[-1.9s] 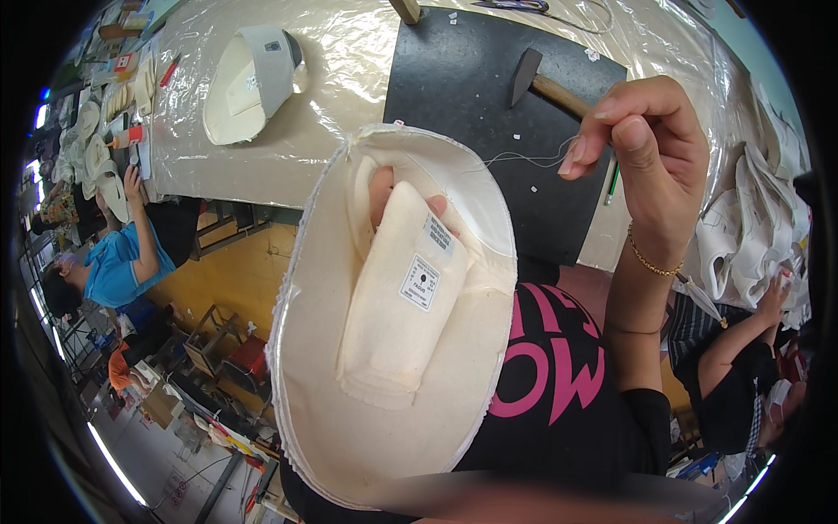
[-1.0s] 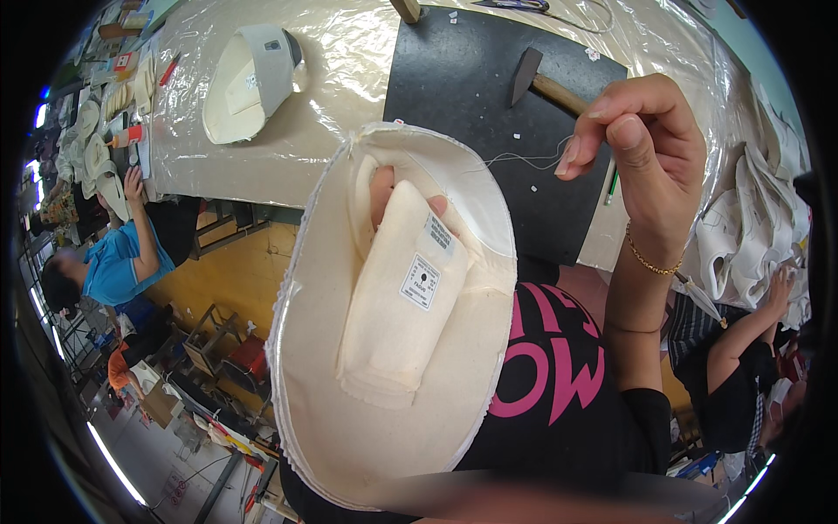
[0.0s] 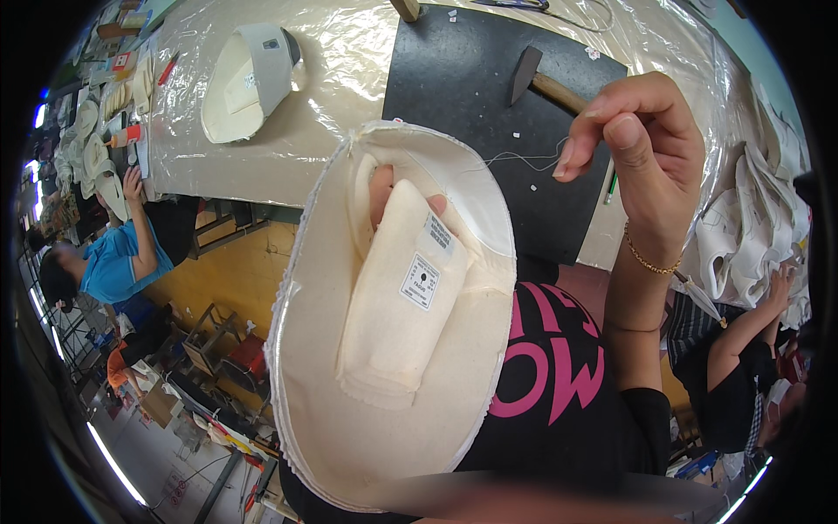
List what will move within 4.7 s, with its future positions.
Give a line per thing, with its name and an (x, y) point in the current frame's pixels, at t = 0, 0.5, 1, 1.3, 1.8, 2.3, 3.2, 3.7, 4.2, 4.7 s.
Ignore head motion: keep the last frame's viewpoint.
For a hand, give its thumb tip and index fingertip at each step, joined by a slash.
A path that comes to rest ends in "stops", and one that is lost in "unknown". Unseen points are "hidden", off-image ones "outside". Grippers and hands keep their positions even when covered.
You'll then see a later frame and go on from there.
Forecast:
needle with thin white thread: (533, 160) (534, 166) (535, 130) (530, 126) (529, 123) (527, 123) (482, 88) (451, 83) (445, 74) (438, 66)
right hand: (623, 123)/(589, 107) (635, 114)/(598, 91) (619, 107)/(602, 83) (611, 104)/(596, 84) (601, 104)/(591, 80) (594, 106)/(587, 82) (572, 92)/(566, 73) (556, 90)/(546, 66) unknown

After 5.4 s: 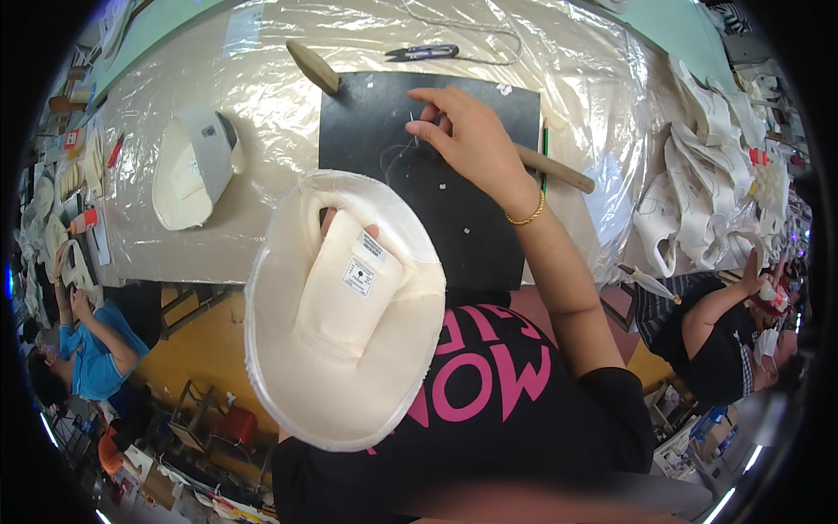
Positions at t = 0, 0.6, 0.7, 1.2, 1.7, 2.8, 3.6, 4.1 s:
cream shoe upper with labeled tongue: hidden hidden hidden hidden (362, 323) (354, 340) (354, 335) (360, 340)
purple thread snips with white cord: (423, 52) (425, 54) (432, 44) (417, 233) (402, 233) (405, 239) (430, 252) (378, 269)
needle with thin white thread: (398, 149) (407, 189) stops
right hand: (415, 124)/(412, 97) (431, 57)/(431, 46) (436, 48)/(439, 37) (418, 245)/(430, 224) (405, 248)/(415, 226) (419, 259)/(433, 242) (430, 253)/(424, 231) (377, 252)/(378, 229)

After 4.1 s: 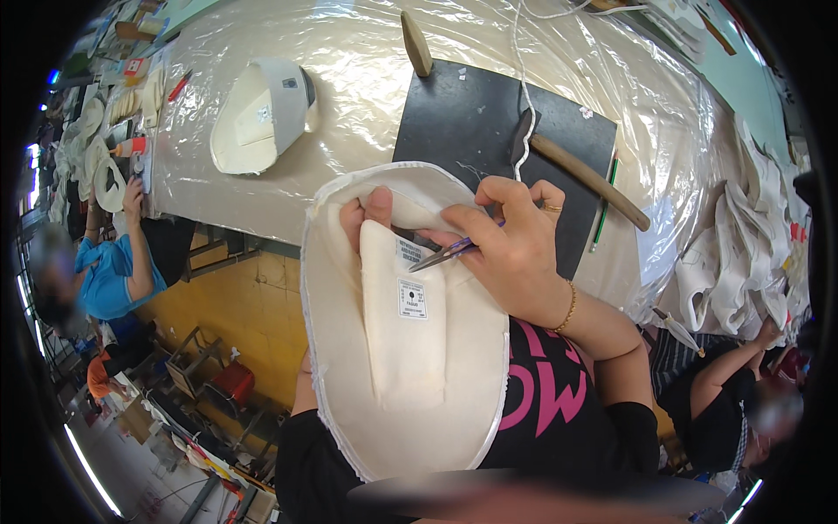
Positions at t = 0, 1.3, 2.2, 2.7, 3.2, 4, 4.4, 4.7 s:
cream shoe upper with labeled tongue: (405, 321) (412, 330) (412, 330) (416, 334) (413, 333) (424, 338) (417, 330) (419, 330)
purple thread snips with white cord: (446, 253) (478, 220) (472, 218) (469, 227) (483, 220) (446, 263) (554, 192) (603, 211)
left hand: (355, 185)/(367, 187) (434, 211)/(414, 180) (433, 215)/(415, 186) (439, 229)/(420, 190) (429, 228)/(410, 198) (443, 233)/(432, 187) (428, 229)/(420, 192) (437, 219)/(424, 186)
right hand: (442, 238)/(451, 215) (492, 234)/(493, 218) (486, 232)/(483, 216) (475, 236)/(478, 213) (485, 237)/(494, 211) (458, 226)/(456, 220) (548, 166)/(545, 157) (568, 181)/(566, 167)

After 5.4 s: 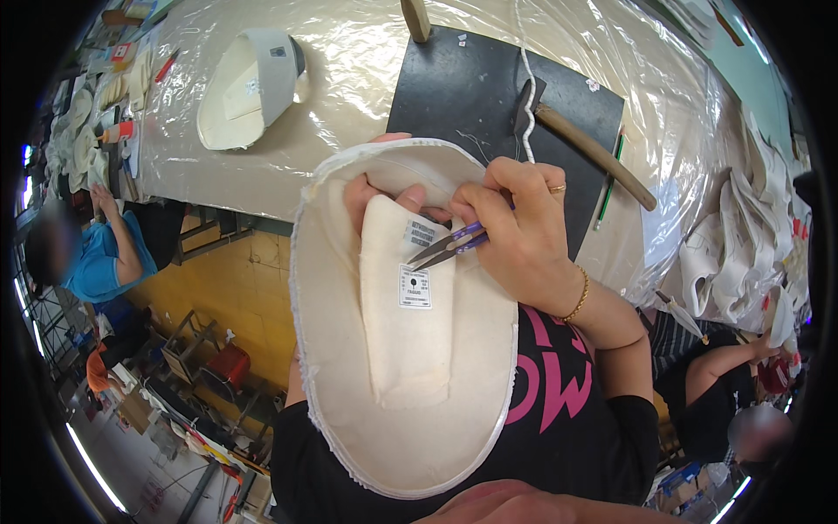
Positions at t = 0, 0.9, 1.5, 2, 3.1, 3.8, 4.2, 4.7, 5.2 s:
cream shoe upper with labeled tongue: (405, 312) (405, 316) (410, 316) (411, 315) (433, 201) (517, 140) (511, 137) (508, 159) (495, 157)
purple thread snips with white cord: (449, 245) (451, 250) (455, 255) (461, 272) (525, 144) outside (459, 165) (463, 193) (447, 196)
left hand: (418, 193)/(398, 144) (421, 186)/(400, 143) (426, 194)/(407, 150) (428, 190)/(407, 148) (364, 141)/(358, 129) (402, 138)/(416, 96) (378, 156)/(404, 108) (353, 191)/(412, 121) (350, 209)/(407, 124)
right hand: (462, 210)/(461, 201) (456, 218)/(462, 204) (448, 225)/(460, 206) (468, 231)/(465, 227) (493, 158)/(500, 133) outside (467, 182)/(455, 143) (465, 218)/(464, 182) (448, 216)/(449, 186)

